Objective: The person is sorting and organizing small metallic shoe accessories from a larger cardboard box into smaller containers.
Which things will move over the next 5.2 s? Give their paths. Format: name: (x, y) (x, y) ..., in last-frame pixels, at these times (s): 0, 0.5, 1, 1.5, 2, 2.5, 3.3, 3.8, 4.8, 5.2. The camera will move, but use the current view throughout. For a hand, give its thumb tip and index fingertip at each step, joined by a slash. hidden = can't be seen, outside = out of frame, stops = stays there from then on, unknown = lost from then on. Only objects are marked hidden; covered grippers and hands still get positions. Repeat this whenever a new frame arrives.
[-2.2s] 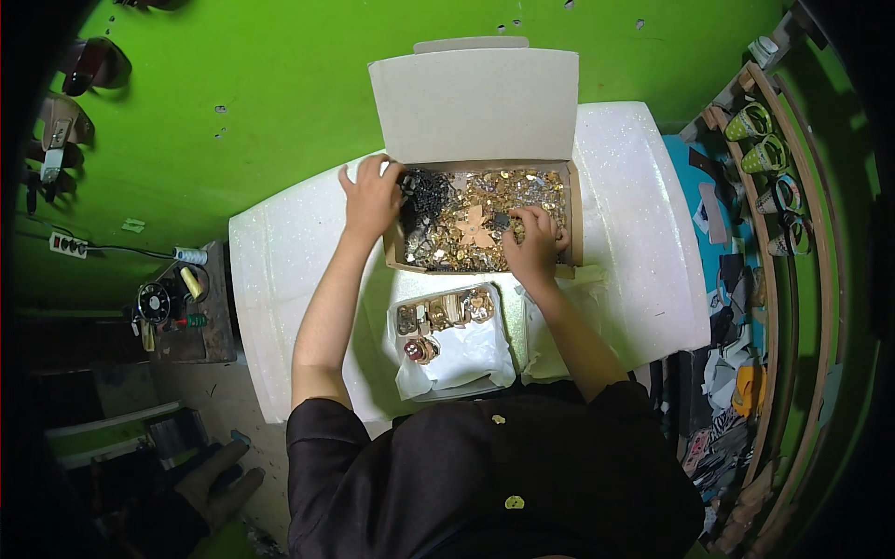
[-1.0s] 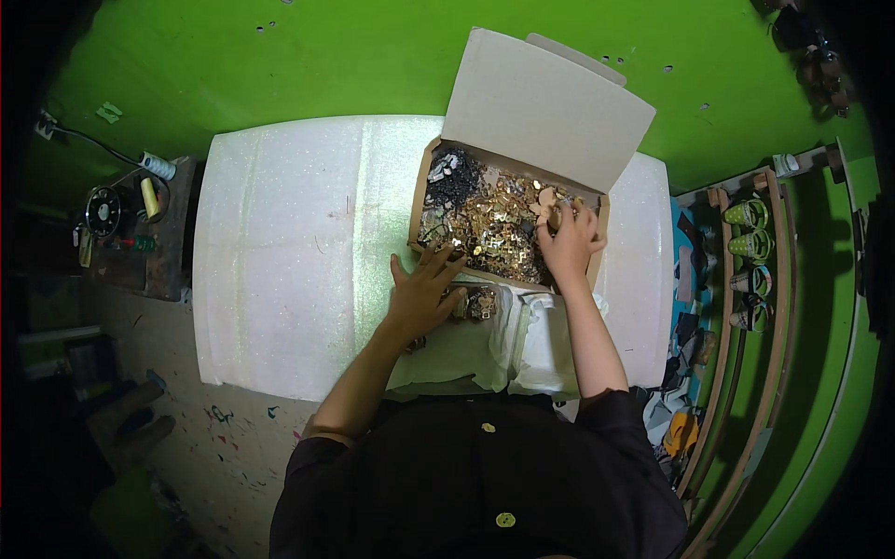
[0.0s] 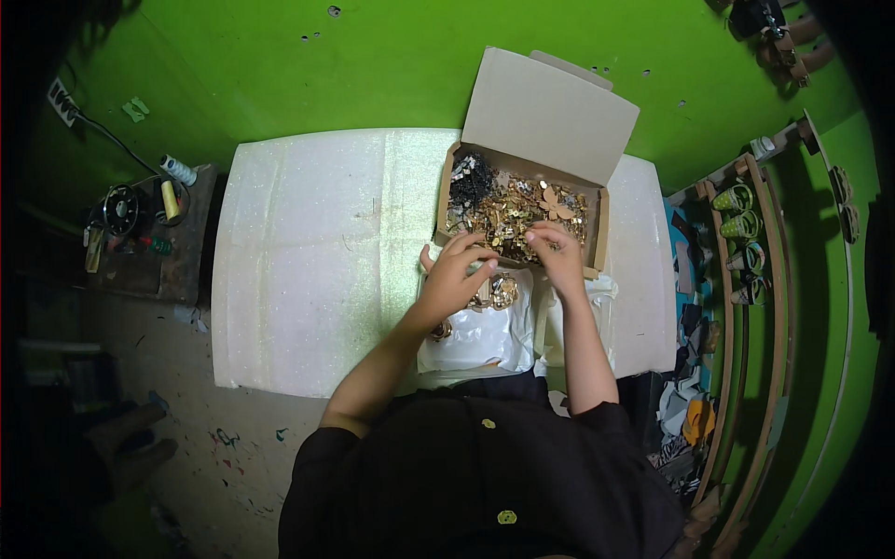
small gold metal ornament: (530, 238) (502, 307) (474, 322) (455, 323) (458, 325) (453, 322) (453, 322) hidden hidden hidden
small gold metal ornament: hidden hidden hidden hidden hidden hidden hidden (543, 242) (509, 282) (459, 321)
small gold metal clip: hidden hidden hidden hidden hidden hidden hidden hidden (489, 278) (443, 305)
left hand: (493, 271)/(491, 254) (482, 322)/(484, 313) (452, 333)/(447, 309) (440, 335)/(431, 296) (444, 338)/(437, 299) (443, 332)/(438, 298) (510, 238)/(515, 219) (505, 236)/(502, 224) (487, 279)/(492, 267) (442, 315)/(439, 305)
right hand: (528, 239)/(527, 238) (510, 313)/(513, 304) (476, 326)/(478, 321) (466, 332)/(468, 330) (466, 344)/(473, 339) (473, 321)/(478, 315) (530, 245)/(537, 237) (537, 243)/(541, 245) (510, 286)/(508, 287) (470, 329)/(478, 327)

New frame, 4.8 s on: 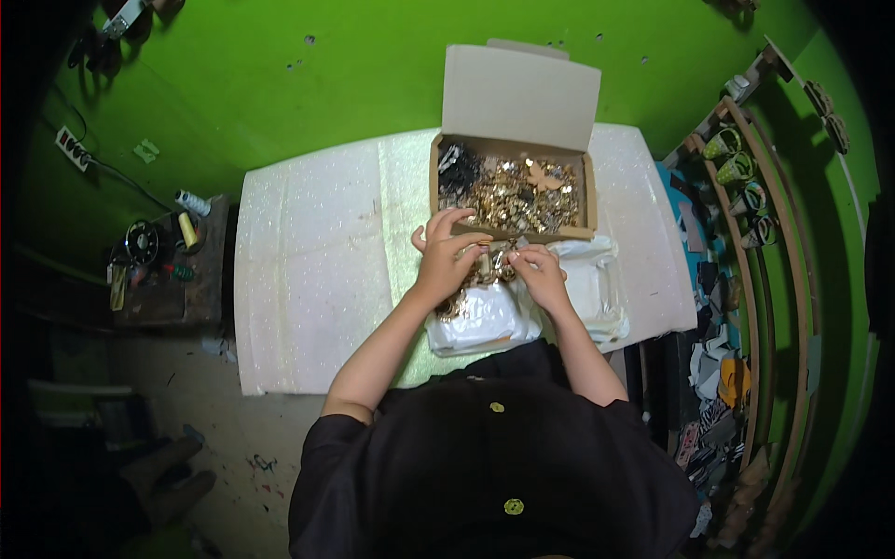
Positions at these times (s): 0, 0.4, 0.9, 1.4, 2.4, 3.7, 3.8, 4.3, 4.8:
small gold metal ornament: (508, 256) (467, 303) (467, 309) (466, 307) (455, 298) (464, 301) stops
small gold metal clip: (484, 250) (447, 285) (442, 288) (443, 292) (451, 298) (432, 291) (432, 292) (435, 294) (455, 295)
left hand: (482, 252)/(485, 240) (447, 295)/(443, 286) (443, 296)/(438, 292) (443, 300)/(438, 296) (456, 307)/(453, 300) (434, 296)/(431, 294) (433, 296)/(431, 294) (437, 298)/(434, 295) (456, 306)/(454, 292)
right hand: (508, 259)/(508, 261) (479, 309)/(487, 307) (475, 325)/(483, 313) (472, 321)/(479, 311) (458, 308)/(458, 291) (472, 317)/(472, 314) (472, 320)/(473, 315) (475, 319)/(475, 310) (477, 307)/(478, 301)

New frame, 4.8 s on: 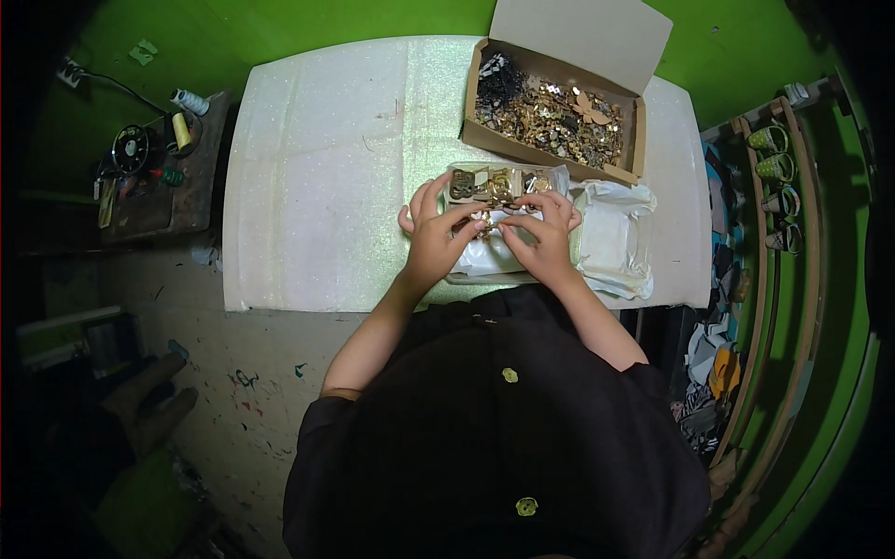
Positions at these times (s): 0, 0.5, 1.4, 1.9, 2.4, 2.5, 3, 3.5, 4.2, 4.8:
small gold metal clip: (480, 215) (450, 205) (448, 206) (446, 207) hidden hidden hidden (447, 211) stops
left hand: (480, 228)/(480, 212) (451, 221)/(448, 201) unknown
right hand: (503, 233)/(505, 226) (498, 231)/(493, 225) (488, 252)/(492, 244) (487, 252)/(496, 225) (484, 251)/(498, 228) (484, 248)/(496, 229) (481, 247)/(496, 234) stops

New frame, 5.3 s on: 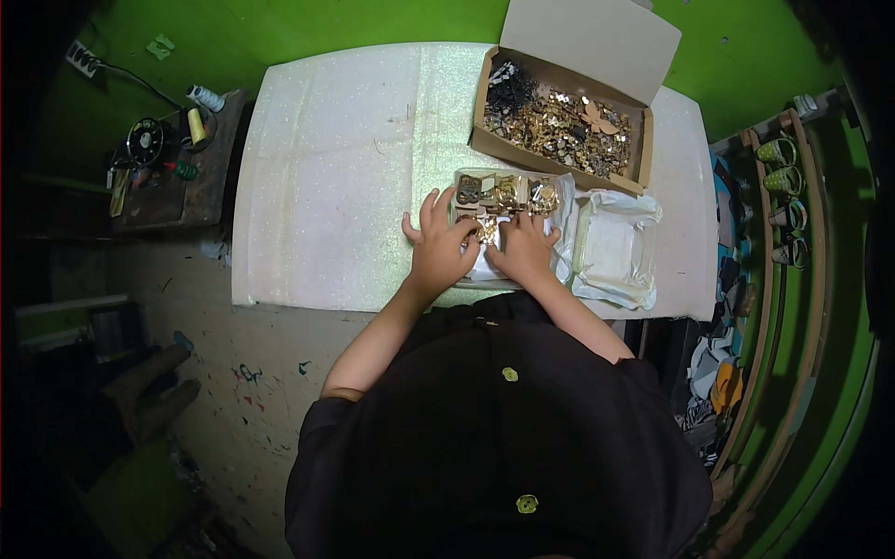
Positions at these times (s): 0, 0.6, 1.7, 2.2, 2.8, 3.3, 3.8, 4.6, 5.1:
gold openwork shoe ornament: hidden hidden hidden (544, 109) (461, 202) (458, 222) (449, 225) (447, 221) (453, 228)
gold chain-shaped shoe ornament: hidden hidden (613, 137) (613, 135) (517, 228) (511, 240) (502, 241) (493, 236) (494, 230)
left hand: (472, 243)/(475, 231) (482, 216)/(483, 185) (551, 151)/(553, 138) (546, 111)/(533, 113) (458, 213)/(453, 210) (459, 236)/(451, 232) (453, 244)/(448, 242) (451, 239)/(446, 239) (457, 247)/(453, 247)
right hand: (493, 252)/(505, 231) (514, 237)/(517, 217) (596, 159)/(595, 159) (599, 154)/(600, 153) (508, 236)/(513, 237) (510, 245)/(509, 246) (504, 244)/(504, 247) (493, 244)/(501, 244) (494, 237)/(506, 240)

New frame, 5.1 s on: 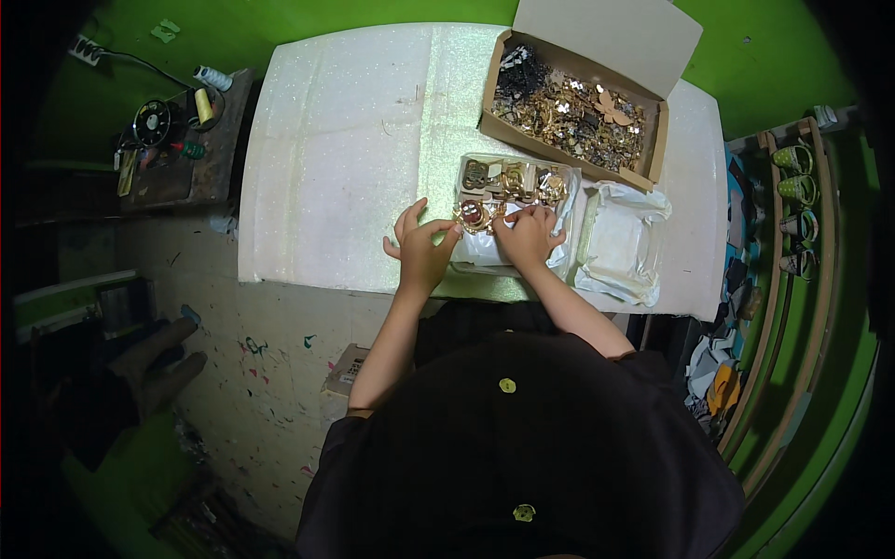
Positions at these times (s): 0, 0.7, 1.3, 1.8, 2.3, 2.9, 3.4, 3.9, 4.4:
right hand: (499, 223)/(511, 227) (500, 224)/(513, 228) (504, 223)/(510, 226) (505, 233)/(513, 230) (500, 233)/(506, 232) (506, 236)/(516, 227) (524, 234)/(520, 227) (514, 222)/(508, 214) (507, 247)/(516, 235)

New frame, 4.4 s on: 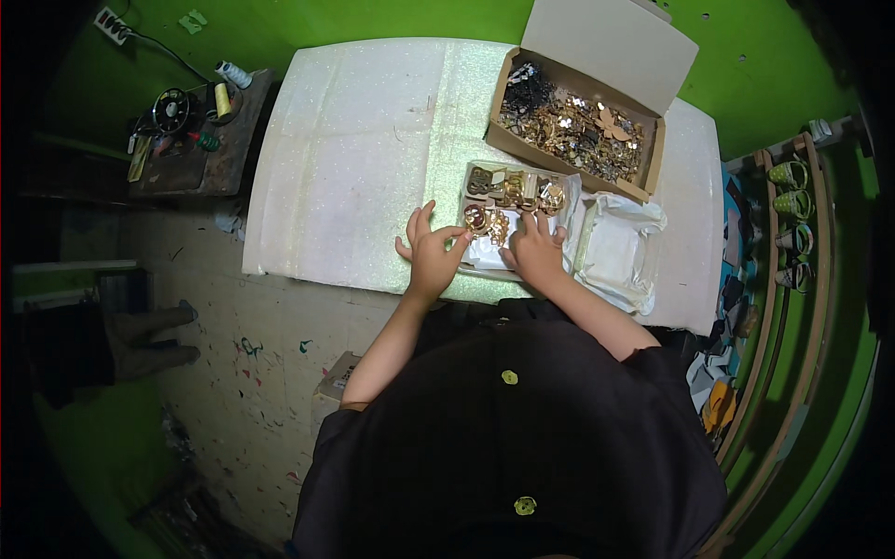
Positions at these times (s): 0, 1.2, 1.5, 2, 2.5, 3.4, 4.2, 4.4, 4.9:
gold openwork shoe ornament: (470, 228) (470, 226) (469, 227) (487, 221) stops
left hand: (470, 239)/(465, 237) (470, 238)/(464, 236) (469, 239)/(463, 238) (483, 236)/(481, 233) (477, 236)/(477, 218) (474, 234)/(476, 220) (536, 140)/(537, 125) (528, 135)/(525, 131) (526, 137)/(526, 138)
right hand: (508, 255)/(517, 244) (501, 237)/(504, 231) (498, 236)/(503, 225) (494, 238)/(495, 231) (508, 235)/(510, 237) (510, 238)/(517, 226) (563, 153)/(555, 131) (559, 158)/(557, 145) (574, 158)/(570, 151)

